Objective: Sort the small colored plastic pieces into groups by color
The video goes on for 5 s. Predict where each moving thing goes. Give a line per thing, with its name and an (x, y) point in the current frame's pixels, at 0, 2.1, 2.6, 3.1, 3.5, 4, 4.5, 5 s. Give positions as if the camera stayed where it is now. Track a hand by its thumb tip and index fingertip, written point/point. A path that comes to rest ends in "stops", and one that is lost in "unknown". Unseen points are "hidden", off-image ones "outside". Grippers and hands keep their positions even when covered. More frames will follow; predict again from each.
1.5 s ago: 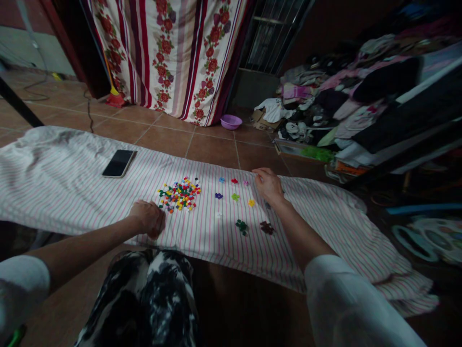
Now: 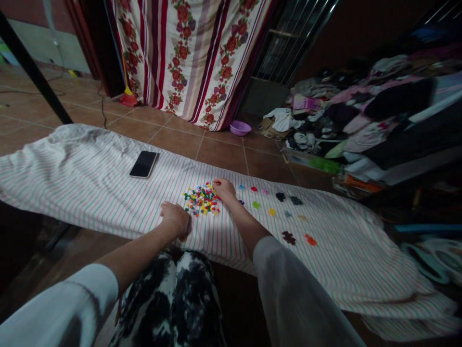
small black plastic piece: (213, 184) (282, 198) (283, 197) hidden hidden hidden hidden hidden
small pink plastic piece: hidden hidden hidden hidden hidden (212, 183) (207, 182) (223, 180)
right hand: (215, 184)/(211, 184) (282, 202)/(283, 194) (282, 202)/(283, 196) unknown

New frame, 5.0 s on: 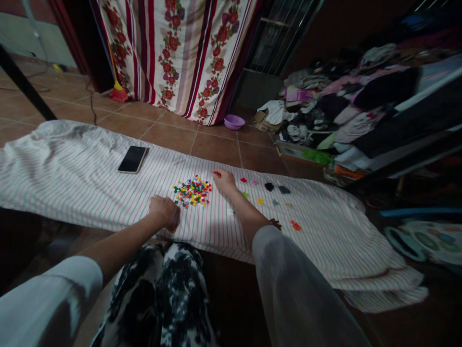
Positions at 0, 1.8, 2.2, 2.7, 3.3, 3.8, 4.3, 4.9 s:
small pink plastic piece: hidden hidden hidden hidden hidden (185, 180) (194, 176) (240, 178)
left hand: (170, 233)/(168, 206) (169, 231)/(169, 210) (170, 233)/(171, 211) (172, 234)/(171, 208) (174, 233)/(170, 207) (174, 233)/(170, 206) (170, 233)/(171, 210) (171, 232)/(171, 215)

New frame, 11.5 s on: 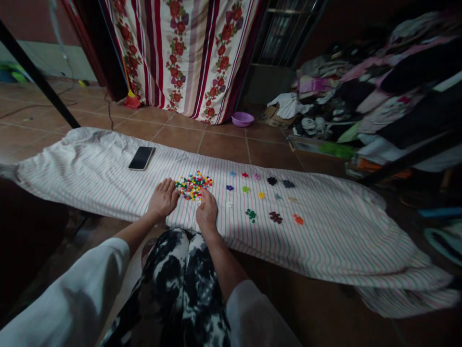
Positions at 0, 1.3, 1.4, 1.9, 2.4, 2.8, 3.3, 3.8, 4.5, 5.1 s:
small orange plastic piece: hidden hidden hidden hidden hidden hidden hidden (189, 183) (276, 207) (298, 221)
right hand: (203, 207)/(200, 189) (203, 199)/(193, 191) (202, 196)/(193, 189) (203, 194)/(195, 182) (194, 184)/(190, 185) (192, 185)/(188, 185) (191, 184)/(189, 184) (190, 182)/(188, 182) (278, 209)/(276, 205) (304, 221)/(300, 220)

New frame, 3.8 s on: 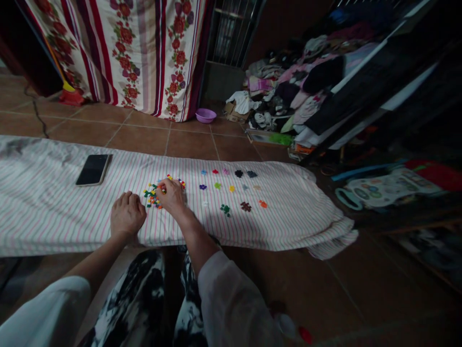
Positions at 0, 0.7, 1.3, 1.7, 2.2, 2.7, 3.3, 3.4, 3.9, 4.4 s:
small orange plastic piece: (160, 189) (245, 197) (263, 204) (262, 203) (263, 204) hidden hidden hidden hidden hidden
right hand: (160, 188)/(158, 188) (247, 198)/(245, 195) (267, 203)/(264, 203) (266, 202)/(263, 199) (263, 204)/(259, 201) (268, 198)/(273, 191) (179, 180)/(170, 178) (173, 183)/(165, 181) (164, 187)/(158, 188) (165, 187)/(160, 186)

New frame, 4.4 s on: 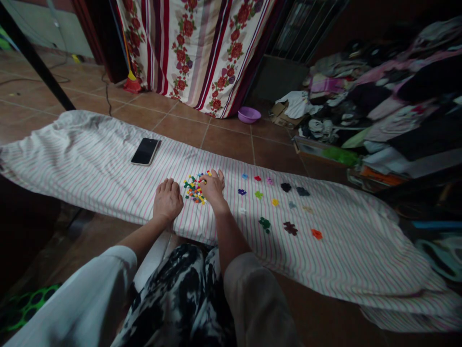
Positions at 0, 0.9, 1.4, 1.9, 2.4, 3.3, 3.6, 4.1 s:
small red plastic piece: hidden (201, 180) (201, 175) (208, 172) (215, 172) (249, 179) (263, 178) (258, 177)
right hand: (203, 183)/(198, 181) (202, 182)/(198, 181) (203, 176)/(201, 176) (211, 173)/(205, 171) (217, 173)/(212, 173) (250, 181)/(249, 178) (265, 179)/(262, 175) (261, 177)/(254, 174)

